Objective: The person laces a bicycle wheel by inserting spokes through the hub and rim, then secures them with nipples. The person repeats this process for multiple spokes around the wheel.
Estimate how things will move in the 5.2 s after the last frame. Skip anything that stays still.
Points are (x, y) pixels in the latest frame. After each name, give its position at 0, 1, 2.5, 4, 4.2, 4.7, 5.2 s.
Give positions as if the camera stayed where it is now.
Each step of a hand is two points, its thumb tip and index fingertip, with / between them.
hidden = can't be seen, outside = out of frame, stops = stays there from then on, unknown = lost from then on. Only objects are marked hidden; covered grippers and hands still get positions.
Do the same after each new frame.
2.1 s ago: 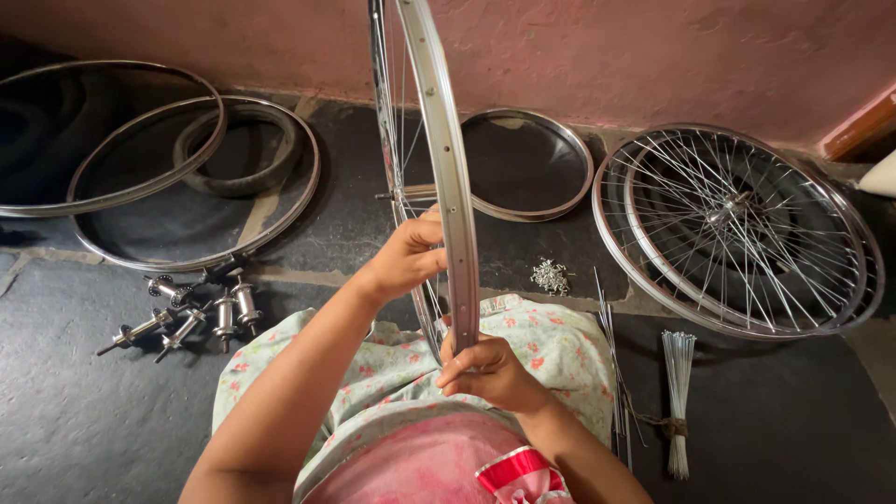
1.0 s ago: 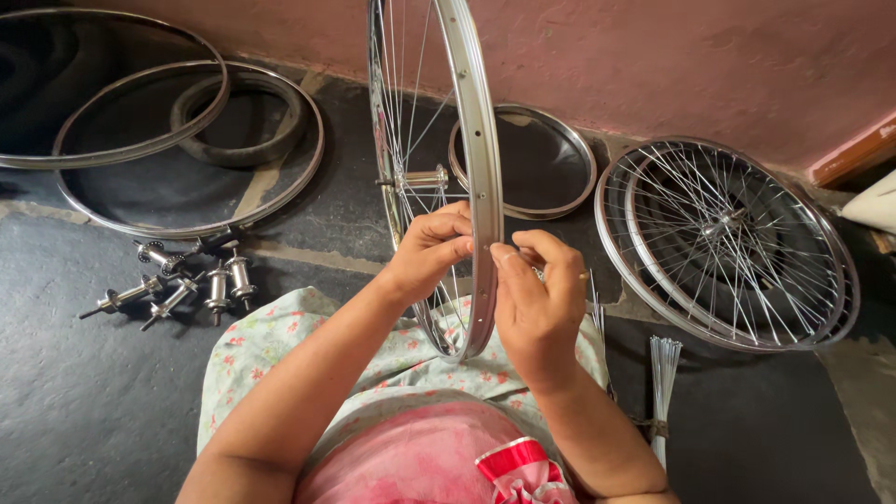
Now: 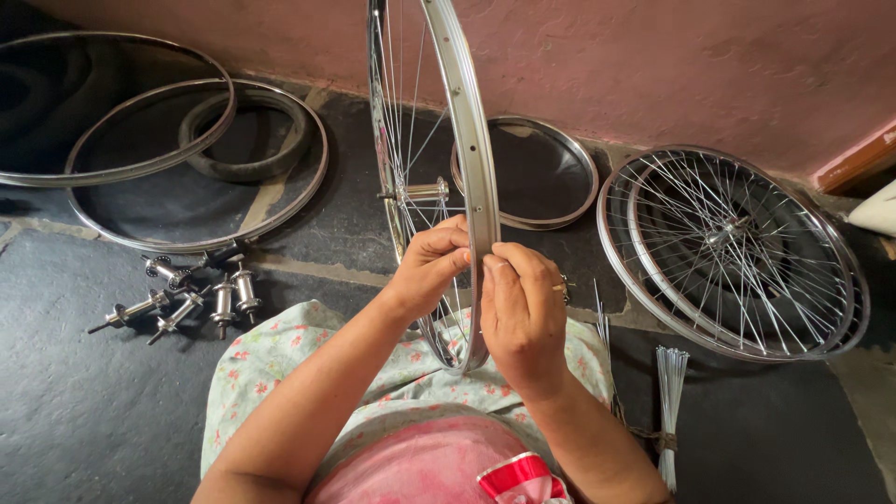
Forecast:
left hand: (475, 256)/(482, 258) (470, 270)/(481, 258) (468, 271)/(489, 274) (464, 259)/(467, 243) (455, 240)/(454, 229) (449, 236)/(486, 210) (465, 313)/(462, 310)
right hand: (489, 266)/(490, 256) (486, 287)/(480, 277) (477, 284)/(482, 278) (454, 357)/(494, 313) (453, 360)/(490, 314) (452, 360)/(485, 315) (451, 359)/(479, 326)

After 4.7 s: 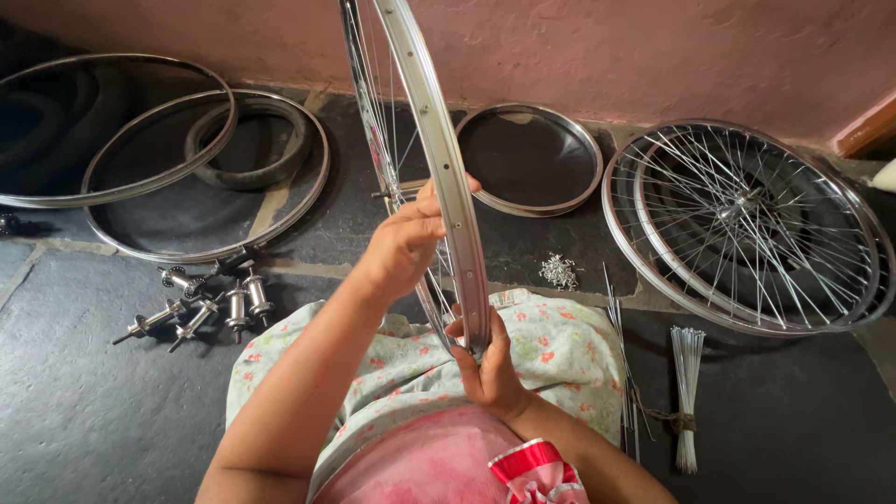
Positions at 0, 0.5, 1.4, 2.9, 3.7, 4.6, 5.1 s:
partly laced bicycle wheel: (417, 182) (419, 189) (412, 182) (386, 184) (379, 176) (368, 151) (368, 154)
single metal spoke: hidden hidden hidden hidden hidden (532, 205) (494, 199)
left hand: (441, 227)/(477, 199) (464, 303)/(462, 300) (458, 302)/(462, 289) (338, 300)/(308, 246) (311, 316)/(285, 262) (256, 250)/(230, 182) (254, 254)/(224, 196)
right hand: (457, 351)/(487, 305) (456, 350)/(479, 315) (452, 346)/(498, 301) (562, 313)/(560, 293) (638, 361)/(641, 364) (506, 186)/(496, 179) (483, 193)/(470, 187)

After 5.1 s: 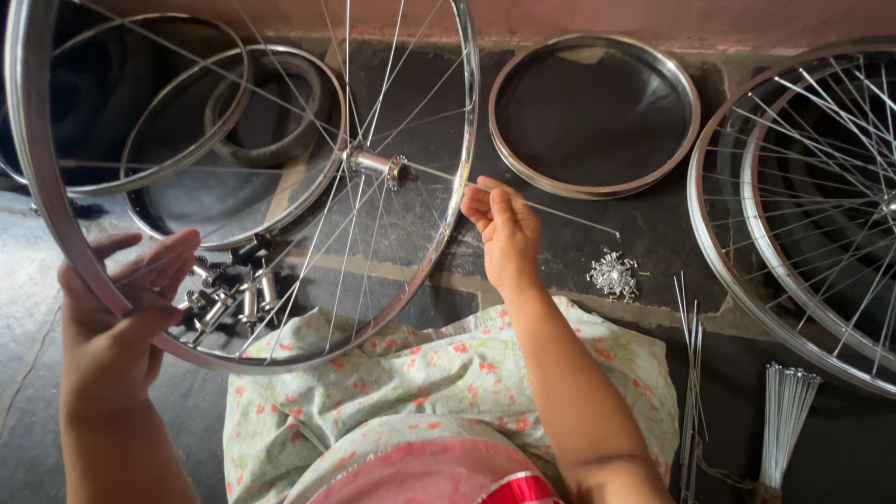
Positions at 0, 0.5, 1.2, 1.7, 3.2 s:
partly laced bicycle wheel: (329, 160) (340, 160) (365, 163) (368, 168) (348, 161)
single metal spoke: (515, 200) (512, 207) (459, 184) (456, 181) hidden
left hand: (174, 312)/(129, 244) (186, 324)/(143, 248) (238, 336)/(203, 268) (307, 175)/(324, 164) outside
right hand: (500, 193)/(484, 183) (490, 197)/(484, 188) (426, 186)/(442, 171) (421, 185)/(443, 163) (401, 187)/(415, 157)

